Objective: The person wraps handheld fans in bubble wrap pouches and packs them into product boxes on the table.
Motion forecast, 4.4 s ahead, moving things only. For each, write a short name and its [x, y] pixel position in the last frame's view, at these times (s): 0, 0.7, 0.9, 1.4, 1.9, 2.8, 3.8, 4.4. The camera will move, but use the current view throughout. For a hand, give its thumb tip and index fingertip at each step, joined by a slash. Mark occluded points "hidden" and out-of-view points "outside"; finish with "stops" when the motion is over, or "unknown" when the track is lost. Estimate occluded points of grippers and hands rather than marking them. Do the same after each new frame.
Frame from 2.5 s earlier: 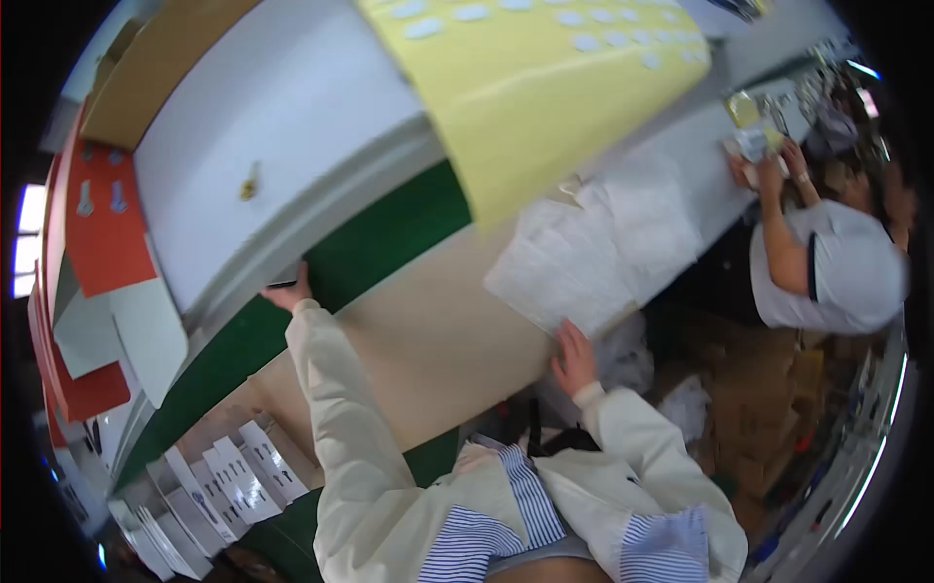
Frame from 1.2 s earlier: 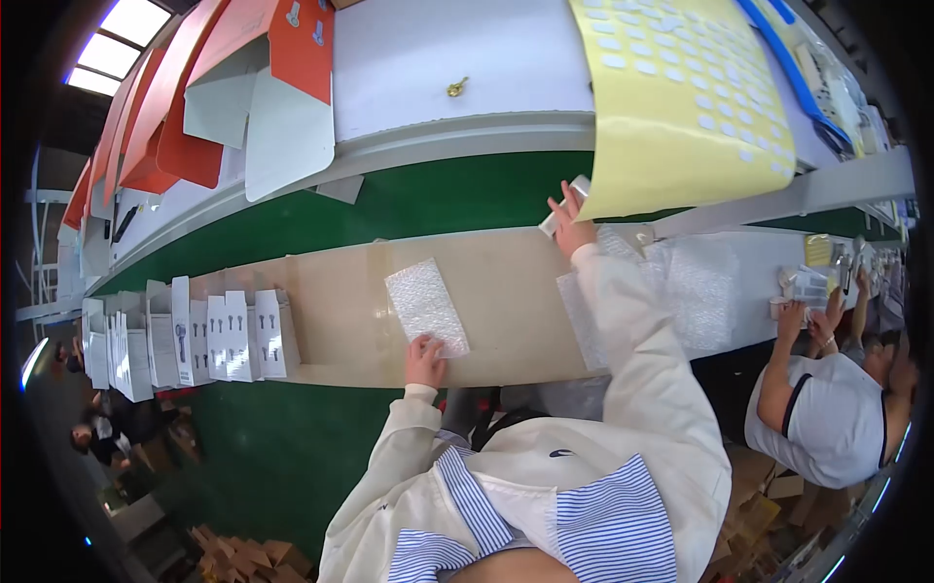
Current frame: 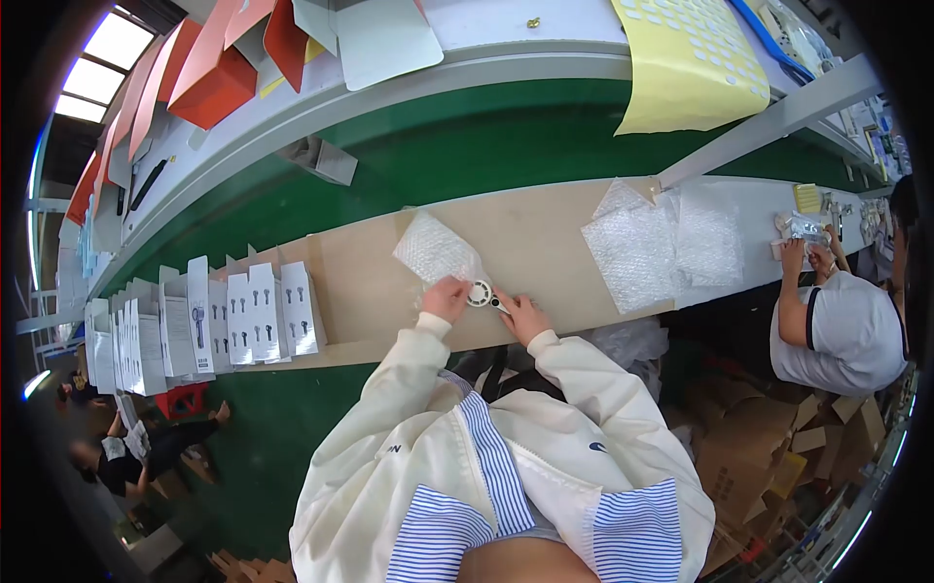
white handheld fan: [489, 297] [501, 297] [503, 285] [481, 304] [480, 299] [446, 277] [502, 257] [493, 304]
bubble wrap pouch: [438, 254] [479, 290] [483, 282] [463, 322] [471, 299] [438, 290] [492, 259] [478, 302]
white fan product box: [301, 308] [301, 308] [301, 308] [301, 308] [301, 308] [294, 310] [406, 277] [440, 293]
left hand: [470, 290]/[468, 281] [467, 315]/[479, 280] [488, 309]/[487, 271] [494, 339]/[473, 277] [463, 290]/[461, 280] [297, 285]/[261, 281] [423, 325]/[383, 290] [455, 294]/[446, 288]
right hand: [502, 317]/[499, 291] [515, 308]/[509, 284] [518, 300]/[518, 272] [488, 319]/[477, 280] [481, 318]/[469, 295] [449, 278]/[448, 247] [508, 274]/[525, 249] [525, 327]/[541, 291]

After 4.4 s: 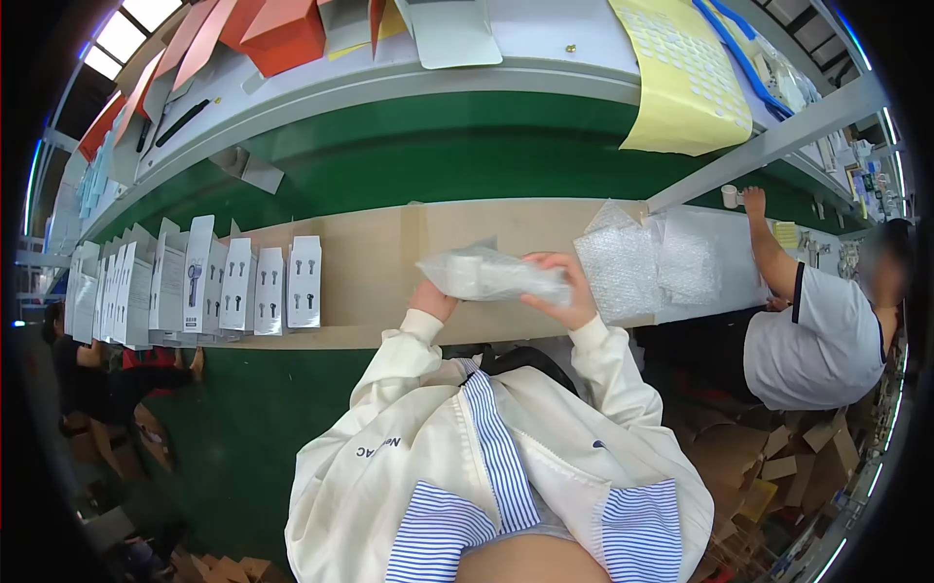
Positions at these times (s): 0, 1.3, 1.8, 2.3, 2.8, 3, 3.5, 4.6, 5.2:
white fan product box: [442, 281] [459, 146] [419, 138] [271, 156] stops
left hand: [460, 279]/[451, 274] [471, 169]/[450, 145] [434, 133]/[408, 117] [440, 313]/[443, 305] [430, 329]/[433, 324] stops
right hand: [533, 301]/[551, 268] [502, 269]/[499, 235] [534, 322]/[543, 294] [536, 313]/[549, 292] [511, 323]/[518, 288] [510, 328]/[517, 291] unknown

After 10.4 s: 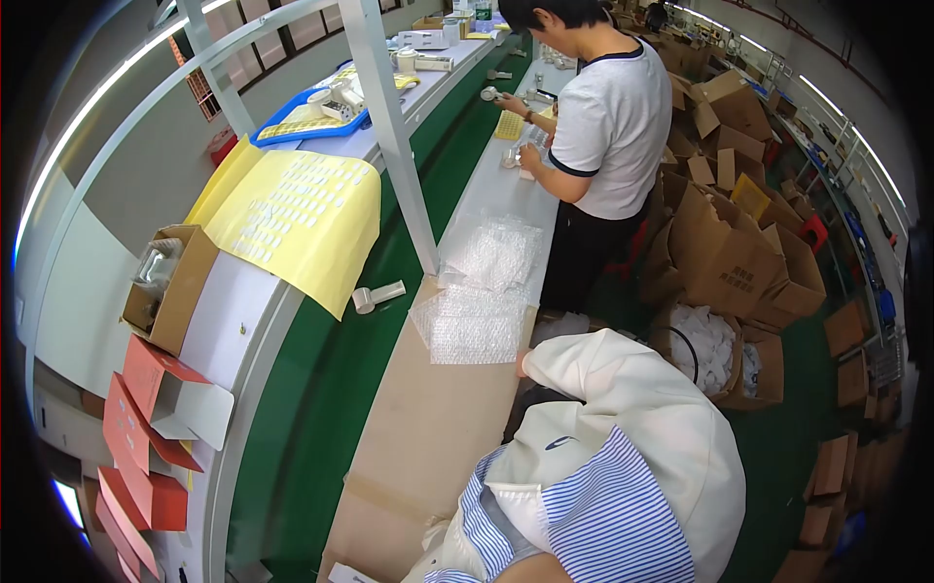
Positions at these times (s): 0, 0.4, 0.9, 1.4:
left hand: [369, 437]/[367, 429] [374, 447]/[369, 439] [399, 517]/[391, 514] [471, 383]/[459, 371]
right hand: [515, 365]/[511, 361] [520, 371]/[516, 369] [516, 382]/[518, 370] [513, 413]/[528, 412]

